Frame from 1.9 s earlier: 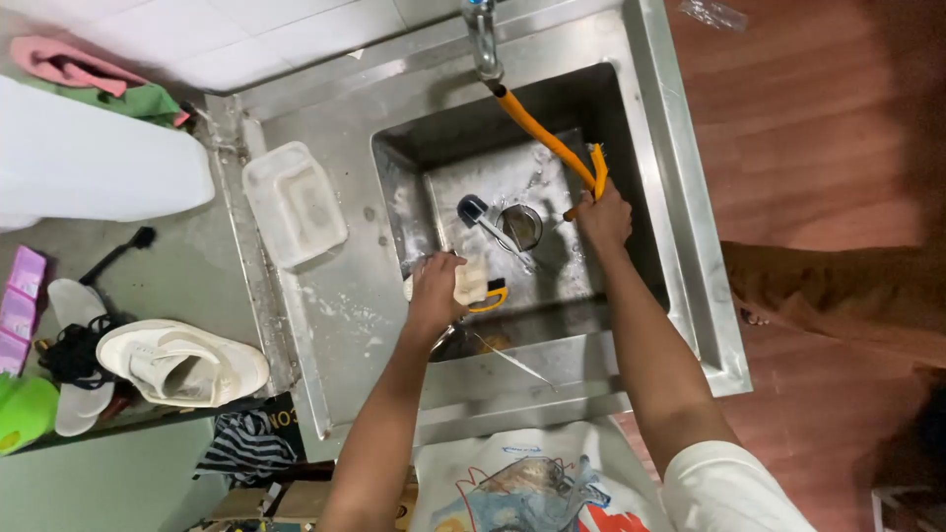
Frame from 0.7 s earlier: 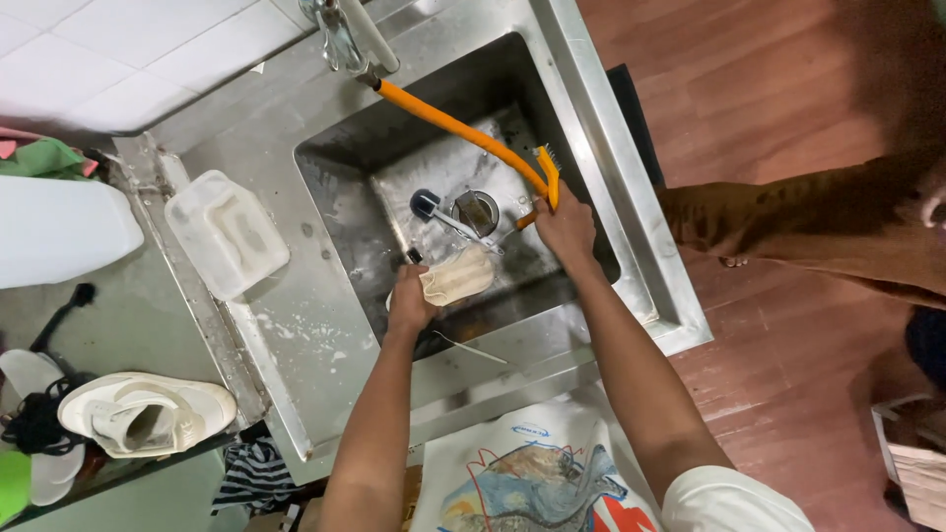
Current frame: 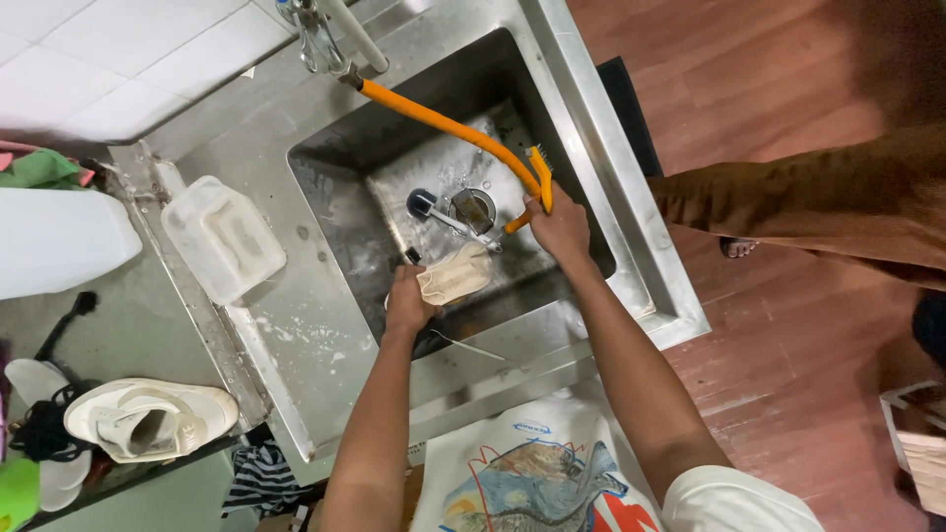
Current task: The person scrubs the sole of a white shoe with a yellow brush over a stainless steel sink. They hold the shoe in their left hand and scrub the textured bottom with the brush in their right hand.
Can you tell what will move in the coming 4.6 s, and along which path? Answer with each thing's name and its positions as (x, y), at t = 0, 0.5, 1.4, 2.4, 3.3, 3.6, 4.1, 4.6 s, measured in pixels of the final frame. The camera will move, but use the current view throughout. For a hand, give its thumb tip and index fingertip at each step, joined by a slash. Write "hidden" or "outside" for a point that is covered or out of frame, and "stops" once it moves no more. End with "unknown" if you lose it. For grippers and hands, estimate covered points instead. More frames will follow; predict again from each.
white shoe with beige sole: (448, 278) (448, 278) (451, 278) (405, 297) (257, 407) (241, 395) (247, 397) (263, 391)
yellow long-handled brush: (545, 180) (539, 186) (537, 194) (528, 190) (464, 189) (452, 183) (464, 201) (467, 204)
orange faucet hose: (461, 132) (459, 133) (468, 147) (401, 121) stops
left hand: (439, 313)/(423, 271) (439, 313)/(423, 271) (443, 312)/(425, 271) (406, 350)/(359, 280) (277, 446)/(180, 417) (256, 425)/(161, 409) (261, 429)/(173, 404) (290, 424)/(200, 391)
right hand: (528, 198)/(534, 204) (523, 202)/(529, 210) (522, 213)/(529, 217) (523, 212)/(529, 206) (459, 203)/(469, 193) (454, 195)/(457, 182) (465, 211)/(469, 199) (481, 215)/(476, 219)

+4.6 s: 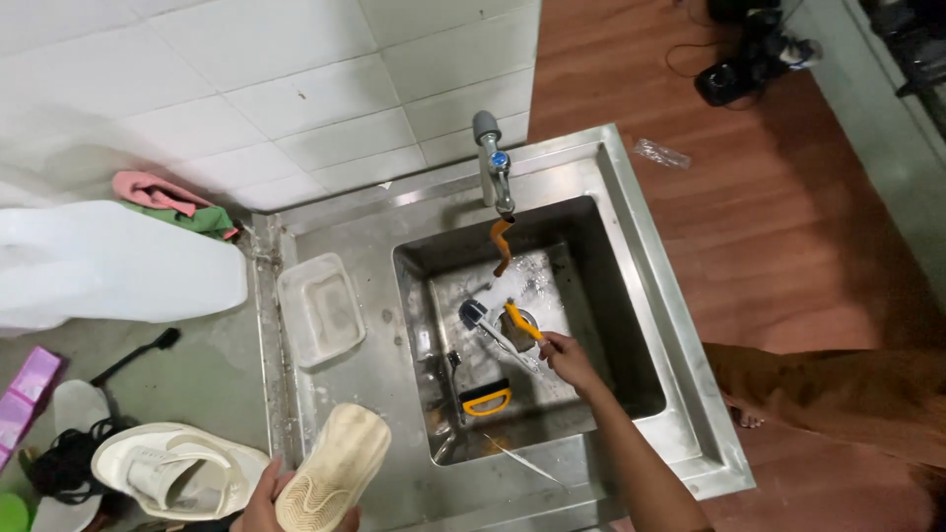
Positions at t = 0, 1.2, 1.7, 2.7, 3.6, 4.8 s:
white shoe with beige sole: (334, 468) (321, 464) (322, 462) (332, 461) (329, 512) (303, 518)
yellow long-handled brush: (528, 327) (567, 404) (583, 430) hidden (338, 317) (376, 430)
left hand: (354, 510)/(275, 457) (327, 496)/(277, 427) (332, 494)/(281, 422) (298, 443)/(326, 454) outside/(295, 531) outside
right hand: (539, 339)/(532, 342) (565, 425)/(573, 415) (579, 458)/(592, 454) outside (355, 337)/(353, 329) (398, 459)/(383, 426)

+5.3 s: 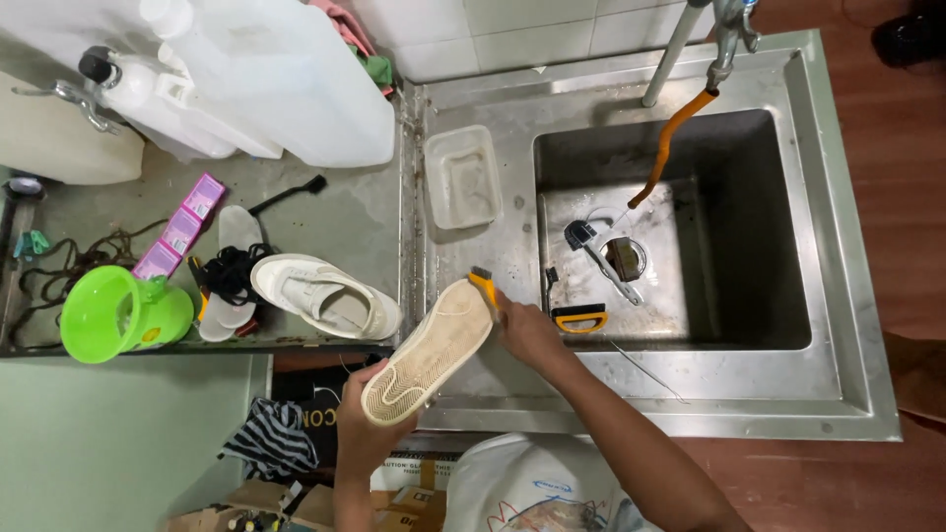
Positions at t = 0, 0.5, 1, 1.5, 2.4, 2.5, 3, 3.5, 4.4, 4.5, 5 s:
white shoe with beige sole: (429, 352) (424, 354) (431, 351) (432, 348) (443, 355) (443, 357) (438, 353) (438, 357) (455, 362) stops
yellow long-handled brush: (488, 293) (501, 318) (507, 300) (512, 337) (489, 280) (477, 280) (461, 290) (451, 327) (517, 370) (517, 389) (491, 417)
left hand: (421, 413)/(385, 368) (417, 410)/(379, 367) (401, 369)/(409, 368) (419, 411)/(384, 364) (432, 426)/(401, 374) (431, 424)/(401, 372) (432, 417)/(399, 370) (431, 420)/(400, 369) (462, 421)/(411, 385) (465, 424)/(417, 388) (462, 428)/(420, 391)
right hand: (505, 323)/(498, 294) (520, 346)/(509, 313) (518, 328)/(512, 306) (534, 360)/(529, 358) (508, 299)/(496, 279) (500, 297)/(485, 277) (488, 309)/(466, 288) (479, 325)/(459, 307) (537, 371)/(538, 377) (512, 391)/(535, 392) (486, 410)/(519, 400)

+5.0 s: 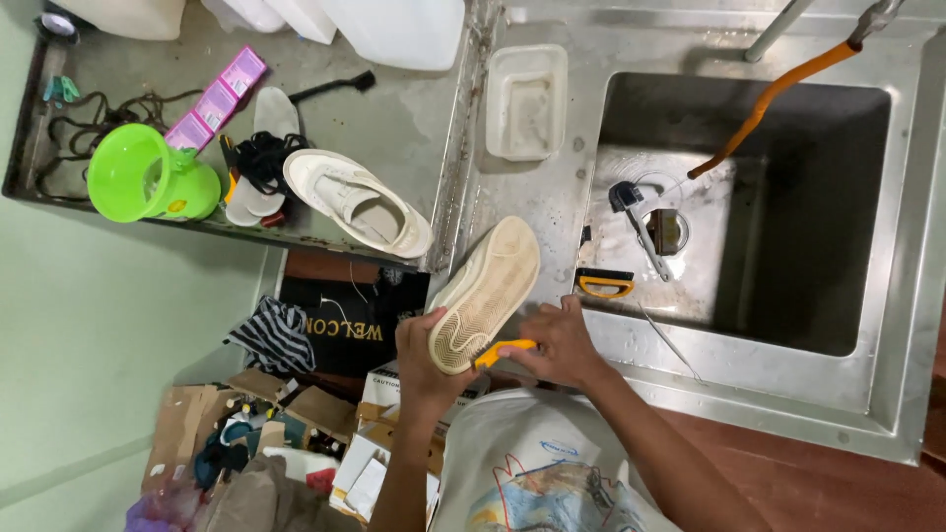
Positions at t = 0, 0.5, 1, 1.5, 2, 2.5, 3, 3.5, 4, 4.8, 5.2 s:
yellow long-handled brush: (508, 349) (534, 305) (534, 308) (528, 312) (531, 299) (500, 290) (504, 275) (499, 275) (487, 295) (502, 267) (494, 284)
left hand: (477, 354)/(442, 309) (477, 353)/(443, 307) (479, 351)/(446, 308) (475, 353)/(442, 308) (476, 352)/(448, 310) (479, 350)/(443, 301) (481, 343)/(420, 287) (477, 349)/(419, 284) stops
right hand: (505, 341)/(539, 339) (521, 313)/(536, 314) (520, 316)/(528, 317) (519, 314)/(523, 316) (516, 307)/(519, 303) (492, 295)/(498, 290) (491, 283)/(496, 280) (489, 284)/(488, 281) (487, 292)/(486, 290) (487, 282)/(489, 279) (489, 289)/(492, 285)

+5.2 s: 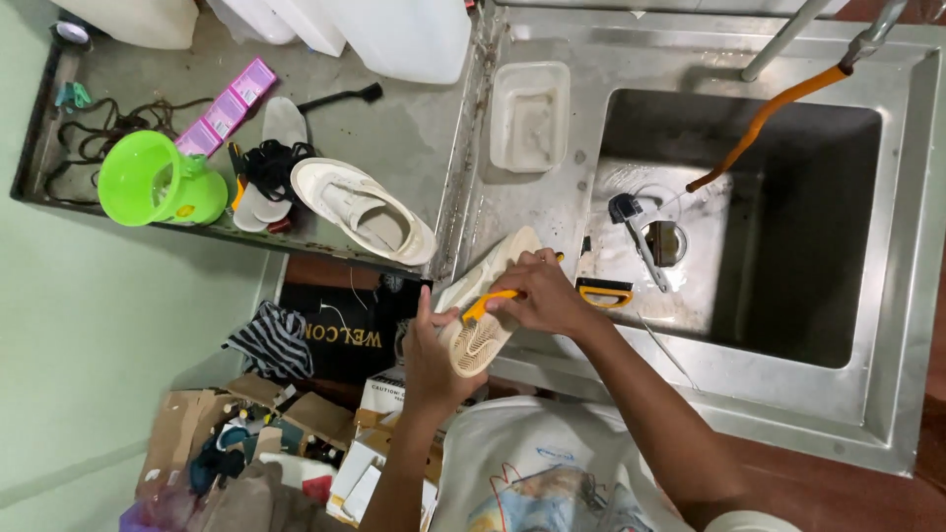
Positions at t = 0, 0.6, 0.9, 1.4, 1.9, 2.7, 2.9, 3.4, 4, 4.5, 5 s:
white shoe with beige sole: (488, 301) (486, 296) (487, 294) (490, 289) (497, 285) (491, 279) (489, 286) (489, 297) stops
yellow long-handled brush: (497, 299) (499, 297) (495, 299) (518, 253) (517, 240) (517, 237) (523, 241) (513, 296) (556, 295) (561, 297) (540, 287)
left hand: (485, 369)/(425, 292) (475, 364)/(415, 287) (476, 360)/(416, 282) (479, 358)/(423, 273) (491, 341)/(417, 255) (482, 342)/(415, 254) (481, 344)/(415, 257) (484, 367)/(419, 285) (486, 374)/(442, 326) (494, 377)/(454, 321) (506, 333)/(475, 277)
right hand: (492, 303)/(496, 299) (496, 297)/(498, 293) (489, 303)/(490, 297) (511, 267)/(510, 266) (517, 231)/(506, 235) (507, 244)/(501, 248) (510, 245)/(502, 252) (513, 302)/(509, 295) (571, 314)/(565, 292) (580, 324)/(565, 286) (566, 310)/(544, 281)

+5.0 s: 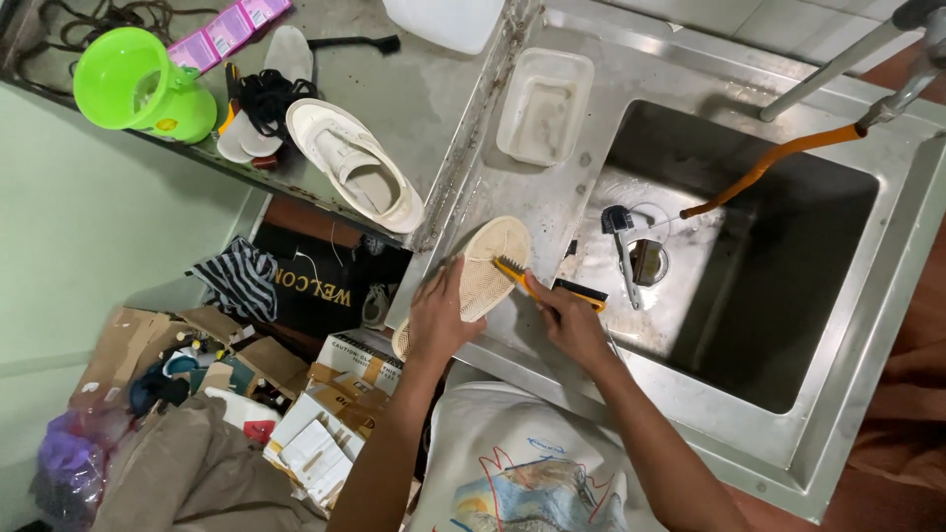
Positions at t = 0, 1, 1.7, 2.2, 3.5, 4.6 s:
yellow long-handled brush: (522, 279) (523, 261) (524, 261) (544, 268) (525, 267) (532, 261)
right hand: (542, 307)/(527, 275) (557, 286)/(534, 275) (559, 281)/(531, 267) (574, 287)/(544, 270) (559, 287)/(532, 273) (562, 280)/(538, 267)

